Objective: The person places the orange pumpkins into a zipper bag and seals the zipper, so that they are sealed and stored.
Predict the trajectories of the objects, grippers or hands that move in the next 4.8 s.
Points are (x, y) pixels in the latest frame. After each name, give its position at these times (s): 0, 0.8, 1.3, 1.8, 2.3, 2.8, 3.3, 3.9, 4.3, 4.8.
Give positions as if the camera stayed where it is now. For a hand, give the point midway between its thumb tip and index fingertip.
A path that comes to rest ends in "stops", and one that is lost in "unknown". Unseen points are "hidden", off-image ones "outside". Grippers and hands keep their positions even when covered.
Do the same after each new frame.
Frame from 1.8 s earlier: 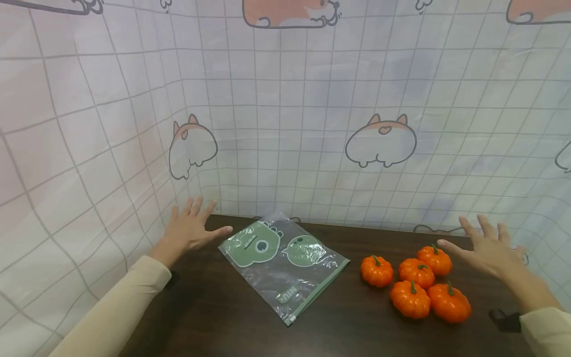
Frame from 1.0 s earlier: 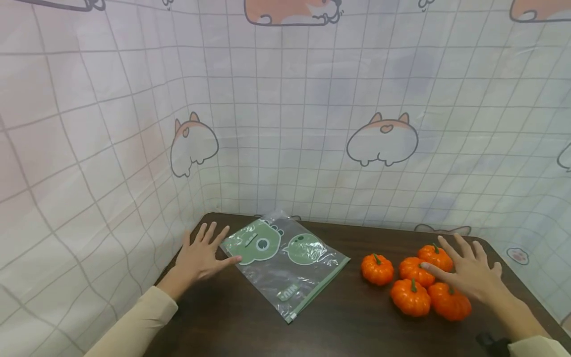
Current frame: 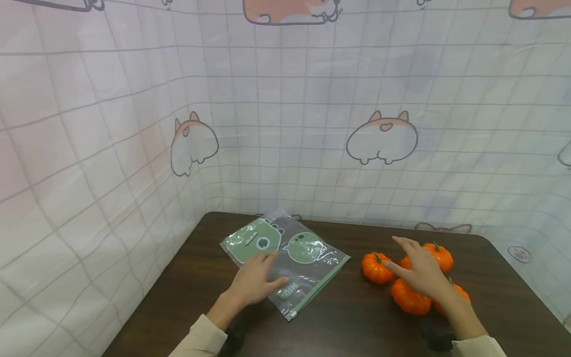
clear zipper bag with green cartoon print: (285, 261) (285, 261) (285, 261) (287, 260) (289, 259) (288, 256) (288, 255) (291, 251) (298, 249) (301, 246)
small orange pumpkin: (377, 268) (377, 268) (377, 268) (374, 267) (369, 263) (362, 262) (359, 261) (350, 264) (345, 265) (335, 275)
left hand: (285, 261) (304, 283) (303, 294) (297, 297) (292, 292) (290, 278) (290, 279) (295, 268) (300, 265) (305, 261)
right hand: (383, 247) (369, 250) (368, 260) (366, 264) (361, 258) (356, 256) (352, 255) (344, 259) (340, 260) (330, 270)

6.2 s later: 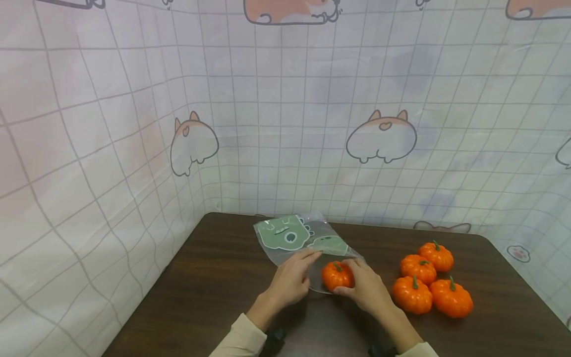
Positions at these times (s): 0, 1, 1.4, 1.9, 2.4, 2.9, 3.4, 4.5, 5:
small orange pumpkin: (337, 277) (331, 270) (324, 270) stops
small orange pumpkin: (412, 296) (412, 296) (412, 296) (412, 296) (412, 296) (412, 296) (412, 296) (398, 297) (394, 296)
right hand: (334, 271) (334, 270) (338, 267) (363, 253) (385, 246) (406, 260) (408, 274) (394, 285) (390, 288)

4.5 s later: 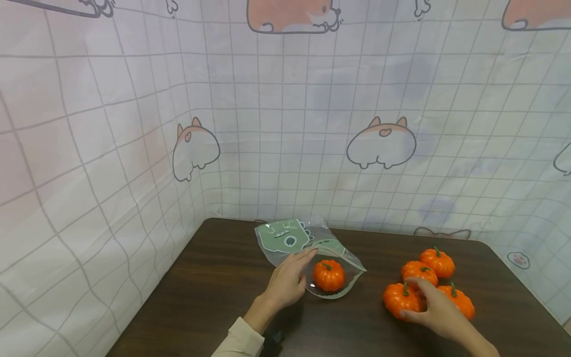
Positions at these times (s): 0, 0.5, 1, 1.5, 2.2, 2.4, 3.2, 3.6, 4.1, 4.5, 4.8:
small orange pumpkin: (403, 301) (400, 301) (398, 300) (395, 297) (385, 295) (378, 295) (353, 295) (342, 292) (335, 286) stops
right hand: (396, 291) (392, 294) (391, 293) (388, 289) (378, 287) (371, 288) (345, 289) (335, 286) (331, 280) stops

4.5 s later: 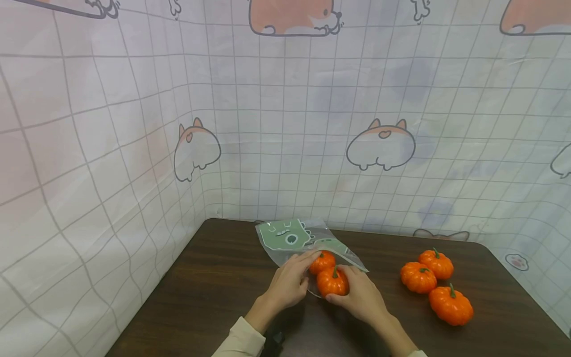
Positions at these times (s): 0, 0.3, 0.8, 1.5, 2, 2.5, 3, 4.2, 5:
right hand: (328, 278) (327, 277) (332, 276) (339, 272) (380, 251) (407, 253) (428, 259) (452, 296) (449, 294)

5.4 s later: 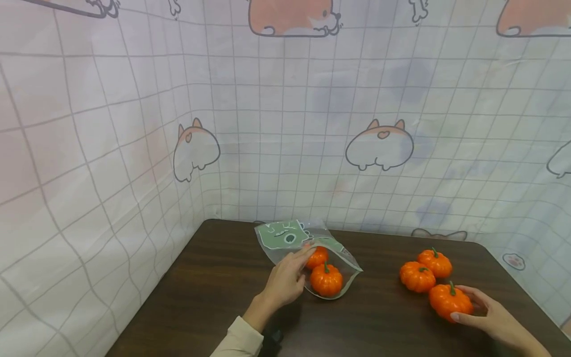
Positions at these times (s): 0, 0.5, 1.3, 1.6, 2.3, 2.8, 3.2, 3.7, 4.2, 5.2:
small orange pumpkin: (451, 302) (449, 299) (443, 295) (431, 295) (407, 292) (385, 288) (370, 291) (354, 298) (338, 302) (333, 287)
right hand: (447, 292) (446, 290) (440, 287) (427, 285) (405, 283) (385, 281) (369, 282) (352, 288) (337, 294) (331, 279)

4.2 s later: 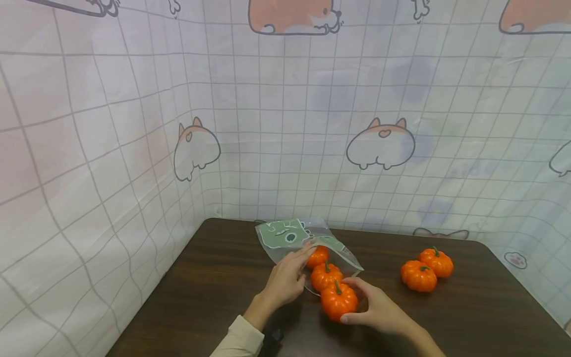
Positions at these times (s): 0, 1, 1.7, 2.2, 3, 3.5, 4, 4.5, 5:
small orange pumpkin: (339, 301) (334, 286) (331, 280) (329, 279) (325, 279) (322, 278) stops
right hand: (339, 293) (332, 278) (329, 273) (328, 273) (330, 276) (330, 276) (333, 273) (369, 252) (408, 249)

